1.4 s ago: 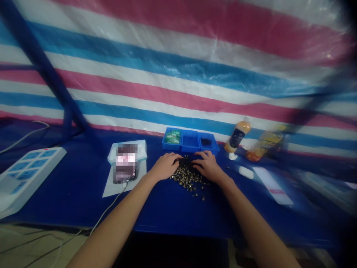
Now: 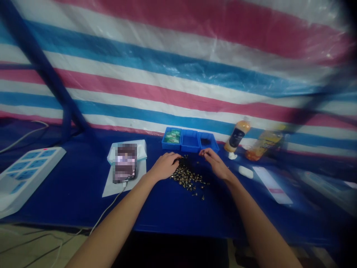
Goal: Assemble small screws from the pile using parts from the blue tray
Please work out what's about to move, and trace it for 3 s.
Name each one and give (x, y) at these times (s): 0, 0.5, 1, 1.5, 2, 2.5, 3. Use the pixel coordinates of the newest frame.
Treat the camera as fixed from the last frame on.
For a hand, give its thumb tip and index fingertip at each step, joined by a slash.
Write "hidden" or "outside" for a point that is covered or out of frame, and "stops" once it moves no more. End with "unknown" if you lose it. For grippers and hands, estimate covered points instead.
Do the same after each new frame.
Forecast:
left hand: (179, 161)/(183, 158) (179, 161)/(182, 158) (179, 161)/(182, 159) (179, 161)/(183, 158) (179, 160)/(183, 158) (162, 144)/(162, 145) (176, 155)/(177, 152)
right hand: (204, 154)/(202, 156) (218, 144)/(220, 153) (200, 163)/(197, 162) (195, 160)/(194, 160) (206, 150)/(205, 149) (208, 148)/(210, 155) (208, 151)/(213, 159)

